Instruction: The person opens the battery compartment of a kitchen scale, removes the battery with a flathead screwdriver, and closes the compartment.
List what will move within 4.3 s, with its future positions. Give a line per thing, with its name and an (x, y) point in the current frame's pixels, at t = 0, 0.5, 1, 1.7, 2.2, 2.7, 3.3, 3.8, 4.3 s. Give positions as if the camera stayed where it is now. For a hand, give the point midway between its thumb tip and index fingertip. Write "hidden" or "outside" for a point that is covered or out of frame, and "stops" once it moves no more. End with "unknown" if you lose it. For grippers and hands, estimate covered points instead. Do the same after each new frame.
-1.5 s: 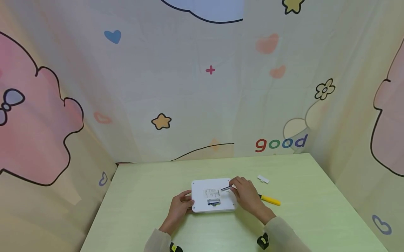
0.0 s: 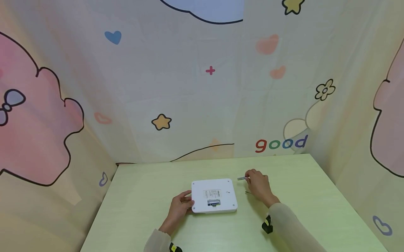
right hand: (245, 175) (246, 178) (246, 179) (245, 177) (243, 177) (236, 179) (228, 186) (222, 193) (219, 196)

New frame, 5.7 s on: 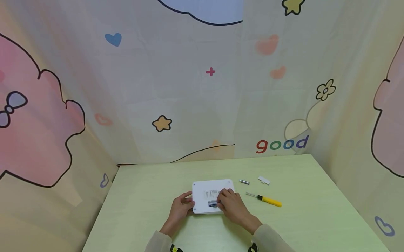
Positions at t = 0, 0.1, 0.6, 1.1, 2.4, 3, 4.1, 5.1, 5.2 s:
silver and blue battery: (214, 204) (214, 204) (216, 202) (220, 198) (240, 184) (249, 183) (257, 186) (254, 190) (254, 190)
right hand: (219, 199) (219, 198) (221, 196) (225, 193) (242, 181) (251, 180) (259, 183) (256, 187) (256, 187)

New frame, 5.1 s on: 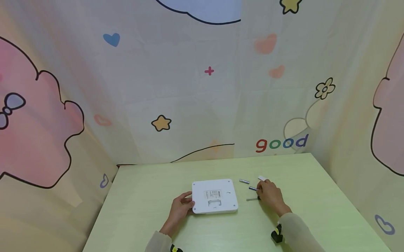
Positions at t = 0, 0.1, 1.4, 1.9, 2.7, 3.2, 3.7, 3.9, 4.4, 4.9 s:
white battery cover: (263, 178) (263, 178) (263, 178) (263, 179) (262, 179) (261, 180) (261, 180) (260, 179) (258, 176) (253, 174)
right hand: (256, 186) (256, 186) (259, 178) (259, 176) (259, 177) (260, 177) (260, 175) (260, 174) (257, 174) (252, 174)

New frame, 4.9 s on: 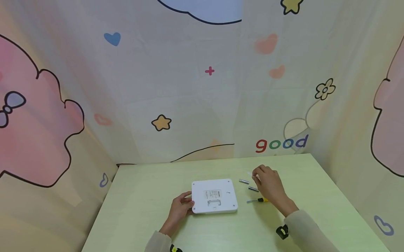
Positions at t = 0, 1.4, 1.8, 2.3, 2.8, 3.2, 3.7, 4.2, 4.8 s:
white battery cover: (252, 174) (227, 189) (222, 195) (217, 201) (214, 204) stops
right hand: (252, 174) (230, 188) (226, 193) (221, 199) (218, 201) stops

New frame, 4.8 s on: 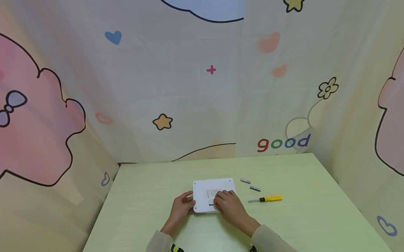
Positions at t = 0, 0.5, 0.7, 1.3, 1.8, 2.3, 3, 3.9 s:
right hand: (217, 199) (216, 201) (216, 200) (217, 202) (216, 204) (216, 205) (224, 192) (237, 183)

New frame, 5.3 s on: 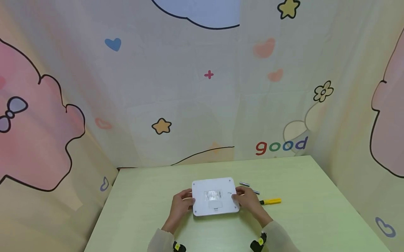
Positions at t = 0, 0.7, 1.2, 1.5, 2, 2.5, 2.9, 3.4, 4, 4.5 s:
white kitchen scale: (215, 197) (215, 192) (213, 188) (213, 187) (214, 189) (216, 191) (216, 192) (216, 193) (216, 195) (216, 197)

